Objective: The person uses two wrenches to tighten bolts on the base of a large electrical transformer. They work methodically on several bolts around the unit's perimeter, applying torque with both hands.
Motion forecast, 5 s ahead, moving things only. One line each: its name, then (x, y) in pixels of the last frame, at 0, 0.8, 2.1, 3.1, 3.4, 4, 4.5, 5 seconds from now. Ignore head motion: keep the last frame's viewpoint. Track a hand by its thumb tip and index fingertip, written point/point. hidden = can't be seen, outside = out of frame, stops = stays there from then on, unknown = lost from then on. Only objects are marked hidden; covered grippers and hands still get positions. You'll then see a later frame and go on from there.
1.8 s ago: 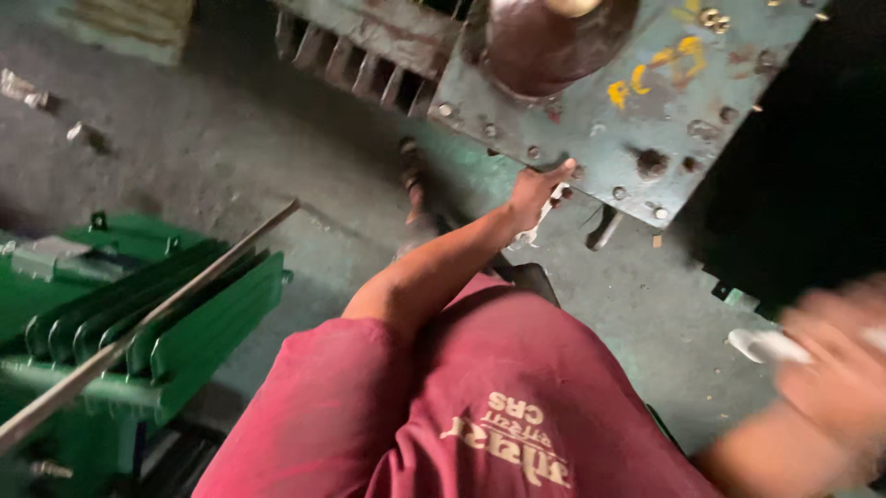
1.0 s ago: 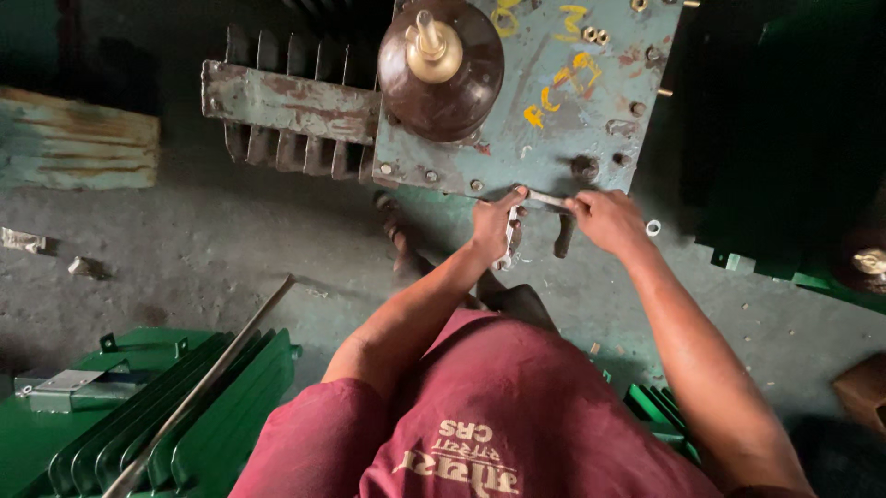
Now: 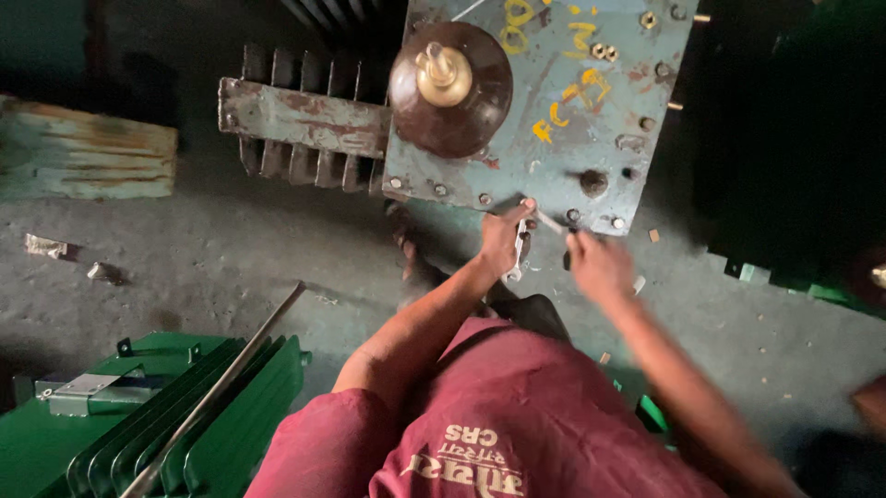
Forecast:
silver ring spanner: (568, 234) (578, 224) (582, 199) (519, 245) (513, 242) (561, 243) (568, 242) (538, 264)
silver open-ended wrench: (519, 249) (517, 246) (512, 248) (503, 257) (501, 245) (509, 261) stops
left hand: (532, 203)/(529, 207) (532, 202)/(528, 208) (530, 189)/(522, 208) (521, 195)/(519, 203) (518, 192)/(518, 206) (523, 218)/(522, 219) stops
right hand: (569, 239)/(579, 247) (593, 232)/(602, 234) (609, 202)/(613, 198) (518, 249)/(504, 258) (507, 254)/(494, 264) (581, 260)/(582, 272) (590, 249)/(594, 250) (544, 286)/(546, 289)

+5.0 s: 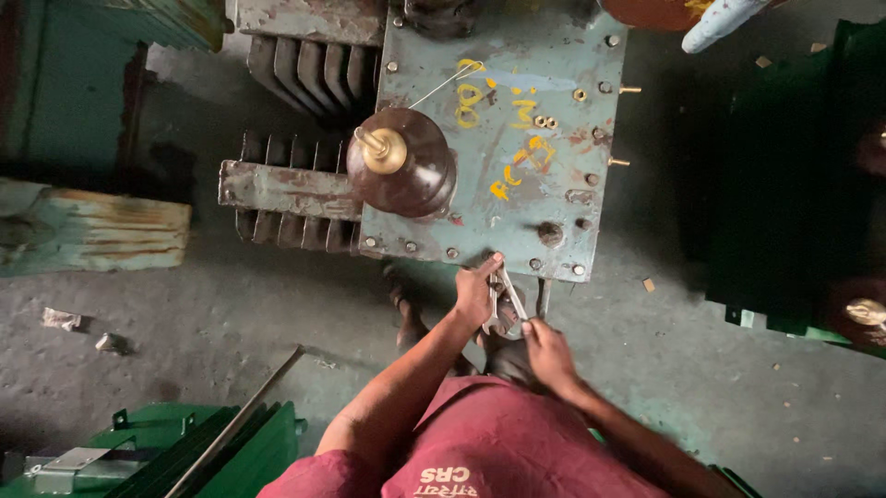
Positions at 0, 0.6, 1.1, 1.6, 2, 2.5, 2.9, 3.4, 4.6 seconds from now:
silver ring spanner: (516, 302) (506, 304) (542, 268) (521, 300) (517, 306) (535, 285) (509, 306) (541, 267) outside
left hand: (497, 255)/(494, 259) (496, 256)/(494, 261) (496, 258)/(494, 260) (497, 257)/(492, 262) (495, 259)/(492, 264) (492, 258)/(491, 261) (493, 259)/(492, 266) (497, 255)/(495, 257) (492, 276)/(498, 294)
right hand: (523, 322)/(527, 327) (512, 322)/(517, 328) (559, 267)/(574, 270) (534, 320)/(540, 327) (524, 327)/(530, 332) (554, 287)/(563, 292) (515, 331)/(519, 336) (562, 266)/(575, 271) outside

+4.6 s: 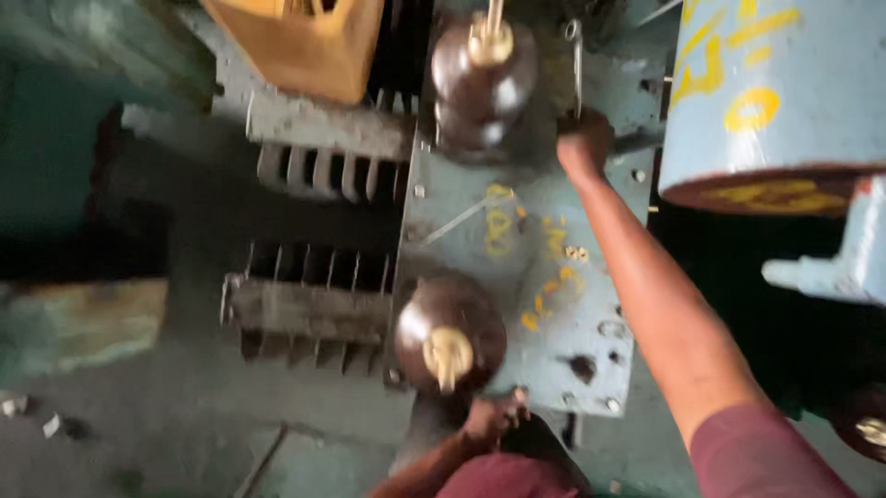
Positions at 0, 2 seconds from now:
silver ring spanner: (577, 80) (572, 447)
left hand: (516, 389)/(522, 406) (498, 414)/(496, 403)
right hand: (557, 105)/(564, 113) (552, 470)/(547, 469)

